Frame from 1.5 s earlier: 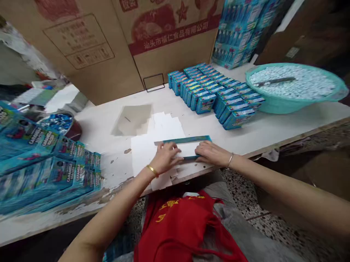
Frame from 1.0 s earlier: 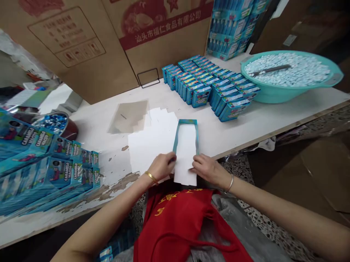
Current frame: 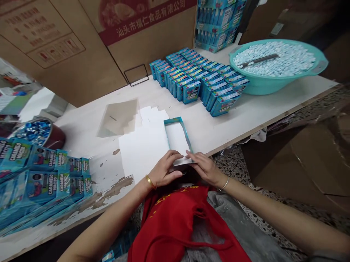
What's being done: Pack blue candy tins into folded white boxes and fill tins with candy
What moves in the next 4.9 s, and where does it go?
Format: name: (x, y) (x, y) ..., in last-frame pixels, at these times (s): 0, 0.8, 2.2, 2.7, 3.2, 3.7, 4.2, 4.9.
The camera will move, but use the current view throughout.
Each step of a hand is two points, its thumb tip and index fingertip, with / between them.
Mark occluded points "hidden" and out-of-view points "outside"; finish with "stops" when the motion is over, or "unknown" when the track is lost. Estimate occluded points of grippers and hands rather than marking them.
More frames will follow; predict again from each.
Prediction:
blue and white cardboard tray: (178, 142) (175, 142) (198, 142) (199, 149) (196, 134) (196, 134) (199, 139) (192, 132)
first bunch of blue candy tins: (222, 101) (222, 101) (215, 88) (201, 120) (198, 118) (190, 111) stops
second bunch of blue candy tins: (237, 84) (237, 84) (237, 84) (237, 84) (237, 84) (234, 74) (249, 65) (198, 130)
turquoise basin of candy: (275, 65) (275, 65) (275, 65) (275, 65) (275, 65) (262, 55) (258, 67) (258, 67)
left hand: (182, 168)/(184, 158) (180, 165)/(179, 167) (220, 98)/(225, 58) (208, 124)/(217, 85) (227, 102)/(224, 79) (234, 86)/(232, 64) (243, 82)/(255, 36) (196, 143)/(205, 111)
right hand: (192, 165)/(187, 152) (184, 164)/(181, 156) (215, 149)/(210, 134) (216, 147)/(212, 129) (231, 114)/(227, 110) (278, 60)/(276, 64) (219, 130)/(222, 119) (209, 134)/(204, 120)

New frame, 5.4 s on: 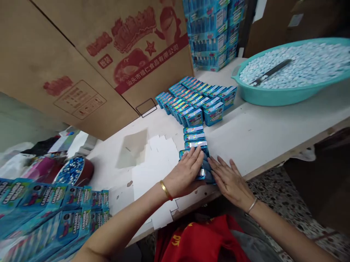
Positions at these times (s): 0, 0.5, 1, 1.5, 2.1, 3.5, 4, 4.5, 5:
blue and white cardboard tray: (199, 162) (197, 162) (199, 165) (197, 164) (197, 164) (197, 167) (212, 159) hidden hidden
first bunch of blue candy tins: (195, 138) (195, 138) (195, 138) (195, 138) (195, 138) (193, 140) (210, 134) hidden hidden
second bunch of blue candy tins: (200, 166) (197, 165) (199, 169) (199, 169) (199, 169) (197, 167) (214, 163) hidden hidden
clear plastic sleeve: hidden hidden (132, 150) (130, 152) (160, 203) (226, 149) (242, 147) (186, 142) (175, 164)
left hand: (205, 185)/(207, 153) (205, 183)/(213, 165) (138, 150)/(136, 152) (130, 151)/(131, 156) (150, 188)/(154, 203) (183, 145)/(192, 147) unknown
right hand: (213, 175)/(207, 159) (215, 177)/(208, 161) (216, 179)/(213, 163) (223, 180)/(223, 169) (165, 218)/(170, 220) (225, 167)/(217, 160) (220, 172)/(213, 166) (186, 169)/(176, 161) (179, 187)/(176, 190)

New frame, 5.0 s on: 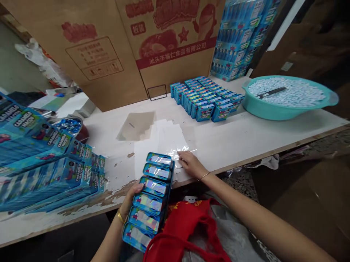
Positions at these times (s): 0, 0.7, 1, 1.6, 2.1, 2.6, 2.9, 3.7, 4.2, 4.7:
blue and white cardboard tray: hidden (164, 197) (169, 195) (169, 191) (167, 186) (160, 181) stops
first bunch of blue candy tins: hidden (173, 170) (178, 172) (176, 170) (173, 166) (167, 160) stops
second bunch of blue candy tins: hidden (159, 213) (160, 212) (162, 207) (161, 201) (155, 194) stops
clear plastic sleeve: (180, 142) (180, 140) (181, 140) (175, 140) (177, 139) (176, 136) (177, 135) (176, 133) (175, 135) (178, 139)
right hand: (181, 160)/(178, 162) (176, 152)/(173, 153) (177, 151)/(174, 154) (175, 150)/(173, 153) (178, 149)/(175, 150) (184, 157)/(180, 148) (184, 151)/(184, 156) (182, 151)/(181, 157) (181, 153)/(179, 158) (183, 159)/(184, 165)

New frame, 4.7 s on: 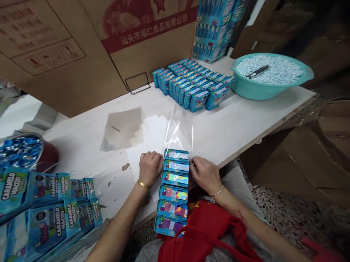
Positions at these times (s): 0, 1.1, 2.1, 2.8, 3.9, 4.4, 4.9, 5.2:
blue and white cardboard tray: (173, 194) (159, 213) (167, 178) hidden hidden hidden hidden hidden
first bunch of blue candy tins: (176, 167) (140, 203) (151, 187) hidden hidden hidden hidden hidden
second bunch of blue candy tins: (172, 210) (173, 220) (181, 168) hidden hidden hidden hidden hidden
clear plastic sleeve: (178, 138) (158, 208) (167, 174) hidden hidden hidden hidden hidden
blue and white cardboard tray blank: hidden hidden hidden hidden hidden (169, 177) (178, 164) (172, 163)
right hand: (191, 161)/(194, 167) (196, 203)/(201, 211) (199, 166)/(204, 171) unknown

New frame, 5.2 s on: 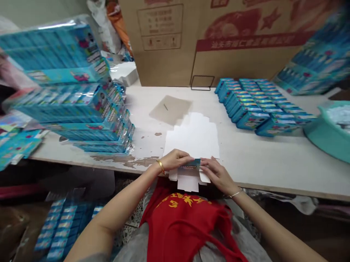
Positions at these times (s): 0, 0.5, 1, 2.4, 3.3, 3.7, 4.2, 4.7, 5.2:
blue and white cardboard tray blank: (191, 151) (192, 154) (190, 156) (195, 142) (197, 142) (197, 142) (196, 143) (202, 163) (202, 163)
left hand: (193, 161)/(186, 167) (189, 181)/(194, 160) (175, 167)/(177, 169) (198, 161)/(205, 157) (197, 169)/(193, 145) (202, 163)/(212, 151) (209, 168)/(209, 166) (205, 144)/(206, 144) (204, 144)/(203, 145)
right hand: (201, 168)/(198, 167) (208, 172)/(202, 171) (209, 172)/(201, 169) (215, 167)/(216, 154) (206, 166)/(203, 163) (211, 167)/(206, 157) (215, 157)/(230, 142) (232, 163)/(217, 154) (227, 157)/(224, 156)

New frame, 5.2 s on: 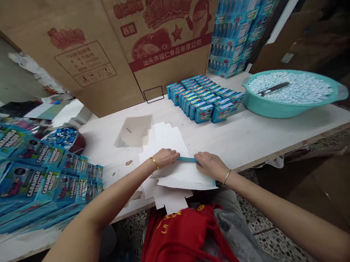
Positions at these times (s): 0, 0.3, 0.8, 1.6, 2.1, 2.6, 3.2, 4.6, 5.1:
blue and white cardboard tray blank: (186, 172) (192, 179) (189, 165) (183, 157) (180, 158) (180, 158) (185, 165) (187, 164) hidden
left hand: (174, 158)/(175, 159) (178, 165)/(180, 165) (177, 182)/(182, 170) (172, 170)/(176, 170) (174, 165)/(170, 170) (187, 172)/(186, 169) (177, 183)/(175, 184) (192, 191)/(194, 188) unknown
right hand: (198, 162)/(196, 161) (200, 164)/(193, 167) (198, 151)/(191, 154) (196, 167)/(192, 165) (190, 167)/(193, 165) (199, 158)/(197, 157) (191, 184)/(195, 184) unknown

